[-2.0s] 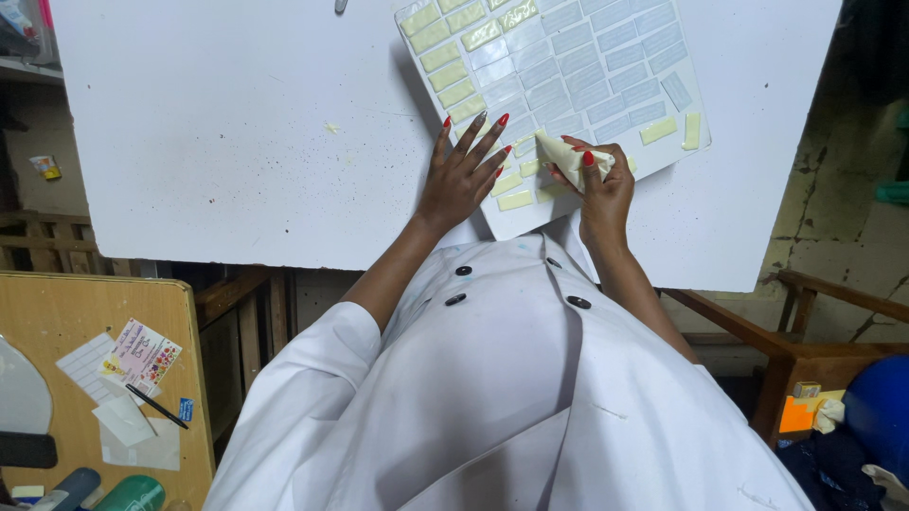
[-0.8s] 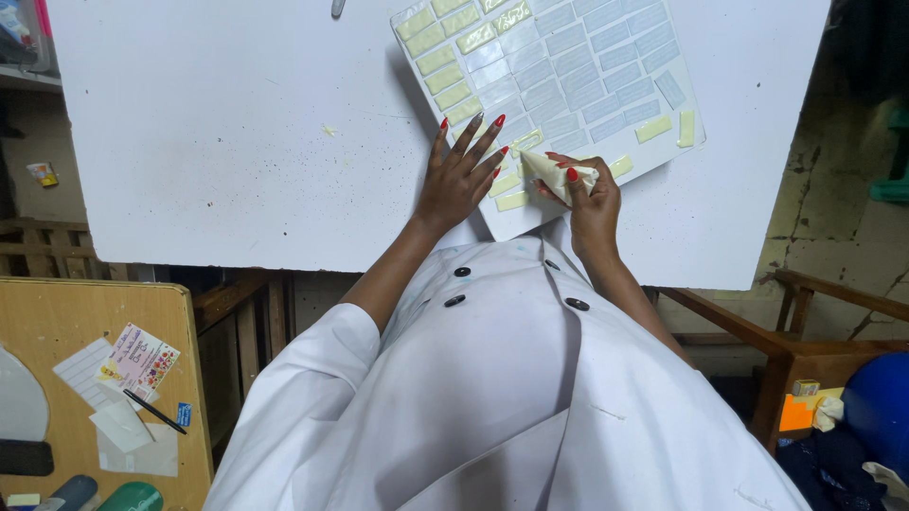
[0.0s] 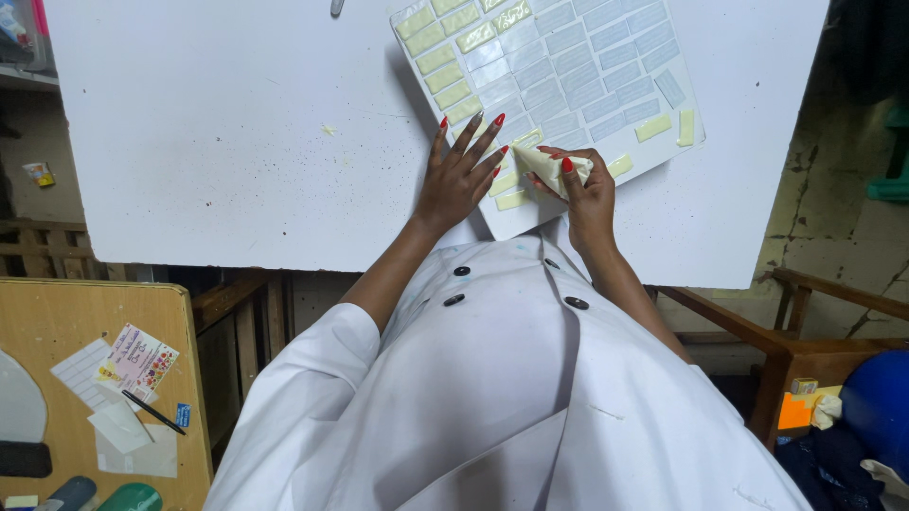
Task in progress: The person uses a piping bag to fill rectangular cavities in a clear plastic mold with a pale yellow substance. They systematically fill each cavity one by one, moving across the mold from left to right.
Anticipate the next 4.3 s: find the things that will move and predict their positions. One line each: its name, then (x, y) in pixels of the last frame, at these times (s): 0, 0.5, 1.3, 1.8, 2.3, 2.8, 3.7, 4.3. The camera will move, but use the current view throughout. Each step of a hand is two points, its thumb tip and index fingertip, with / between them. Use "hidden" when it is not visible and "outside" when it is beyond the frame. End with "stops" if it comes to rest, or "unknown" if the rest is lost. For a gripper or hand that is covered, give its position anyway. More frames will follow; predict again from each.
piping bag with pale yellow filling: (548, 169) (547, 169) (555, 177) (568, 170) (575, 167) (577, 162) (563, 171) (560, 162)
right hand: (568, 157)/(561, 158) (564, 158)/(558, 159) (572, 166)/(566, 166) (585, 163)/(580, 162) (596, 157)/(592, 157) (598, 154)/(593, 154) (580, 156)/(576, 156) (575, 153)/(571, 152)

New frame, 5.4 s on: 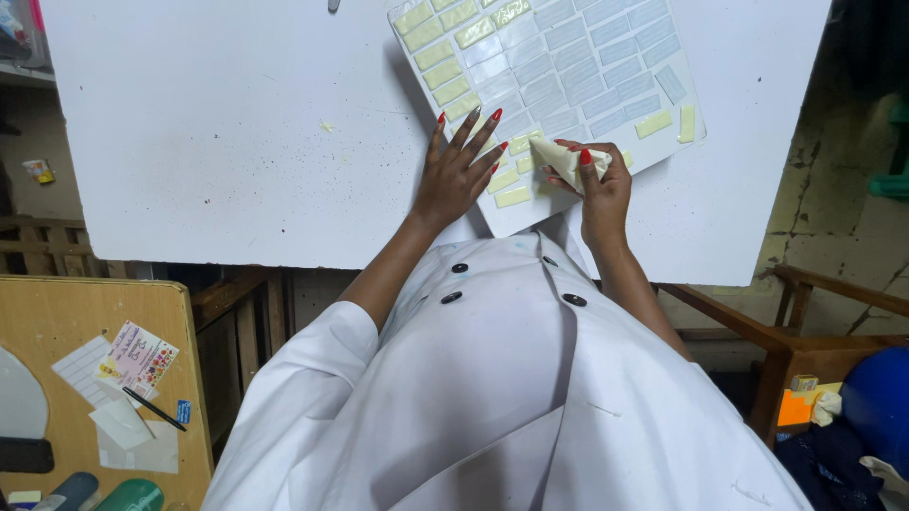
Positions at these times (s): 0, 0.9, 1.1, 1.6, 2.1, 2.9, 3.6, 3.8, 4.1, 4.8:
piping bag with pale yellow filling: (567, 162) (570, 166) (575, 161) (567, 162) (566, 164) (568, 156) (548, 165) (546, 165) (549, 174) (574, 171)
right hand: (582, 150)/(577, 150) (588, 153)/(583, 152) (591, 151)/(586, 151) (585, 152)/(580, 153) (582, 152)/(577, 152) (584, 149)/(579, 148) (565, 156)/(560, 157) (562, 158)/(557, 157) (565, 165)/(560, 165) (589, 161)/(584, 160)

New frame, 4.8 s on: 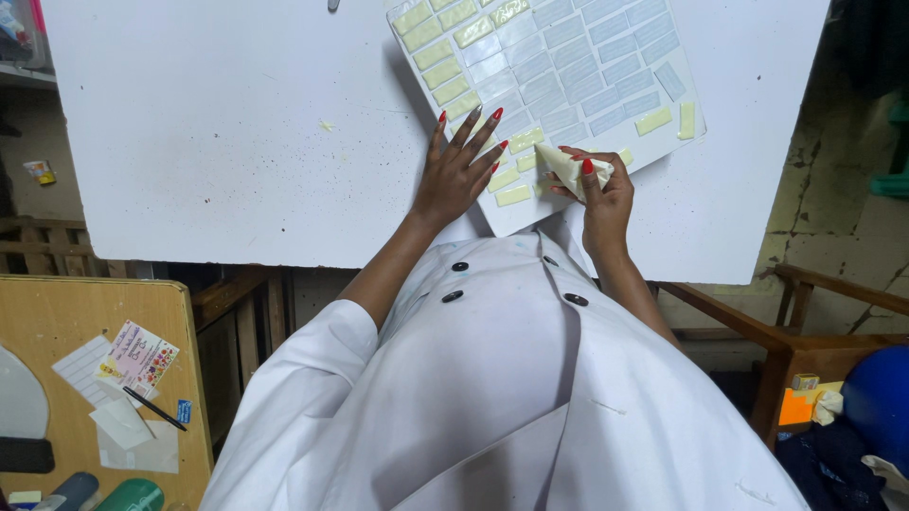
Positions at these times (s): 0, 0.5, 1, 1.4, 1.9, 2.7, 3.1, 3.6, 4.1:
piping bag with pale yellow filling: (571, 170) (575, 167) (583, 170) (634, 187) (693, 235) (739, 311) (785, 342) (793, 365) (790, 340)
left hand: (496, 167)/(506, 149) (496, 167)/(505, 149) (497, 168)/(506, 148) (442, 165)/(429, 161) (370, 200)/(363, 197) (429, 191)/(423, 187) (464, 211)/(485, 206) (418, 271)/(438, 257) (420, 276)/(437, 263)
right hand: (586, 160)/(582, 159) (589, 159)/(585, 158) (609, 158)/(596, 157) (675, 184)/(649, 174) (734, 246)/(711, 227) (781, 331)/(761, 309) (822, 369)/(797, 341) (834, 395)/(798, 347) (824, 363)/(804, 337)

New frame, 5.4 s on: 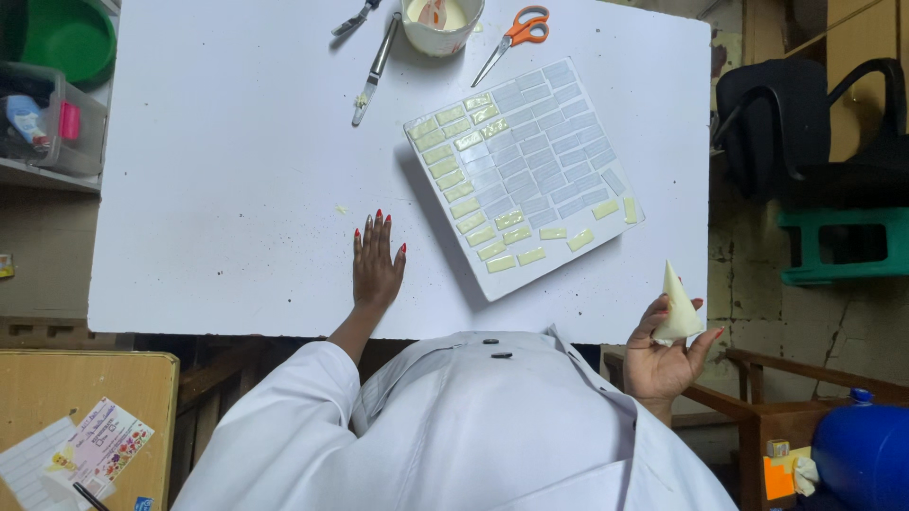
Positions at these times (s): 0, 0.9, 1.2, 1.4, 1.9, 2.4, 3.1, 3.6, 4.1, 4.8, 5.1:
piping bag with pale yellow filling: (677, 308) (651, 290) (629, 273) (614, 254) (591, 238) (579, 229) (576, 229) (576, 230) (578, 236) (588, 234) (594, 231)
left hand: (401, 247)/(388, 220) (397, 247)/(386, 221) (402, 245)/(389, 220) (405, 243)/(391, 216) (512, 242)/(517, 219) (526, 227)/(534, 216) (531, 223)/(539, 212) stops
right hand: (718, 331)/(696, 301) (692, 305)/(669, 280) (667, 281)/(647, 260) (643, 263)/(631, 244) (615, 240)/(598, 229) (595, 222)/(585, 223) (590, 219)/(582, 223) (590, 221)/(584, 224) (593, 226)/(586, 231) (601, 226)/(596, 231) (608, 224)/(602, 229)

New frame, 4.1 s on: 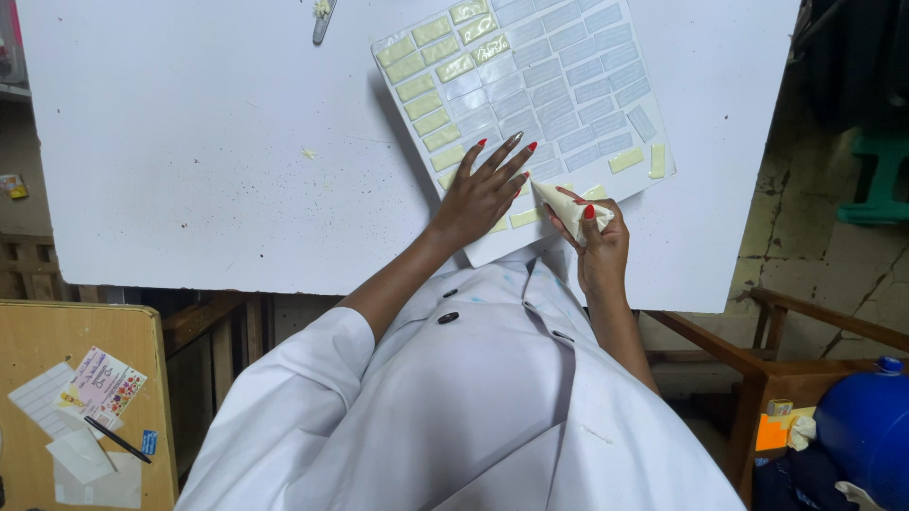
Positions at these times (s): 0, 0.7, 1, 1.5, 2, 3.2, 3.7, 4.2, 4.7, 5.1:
piping bag with pale yellow filling: (571, 212) (584, 210) (591, 207) (594, 202) (591, 195) (571, 201) (577, 200) (586, 200) (578, 206) (580, 208)
right hand: (590, 203)/(583, 205) (601, 203)/(595, 205) (610, 200)/(603, 203) (613, 196)/(607, 199) (609, 189)/(604, 191) (587, 192)/(585, 195) (590, 193)/(589, 196) (597, 192)/(596, 197) (591, 198)/(589, 202) (592, 201)/(591, 205)

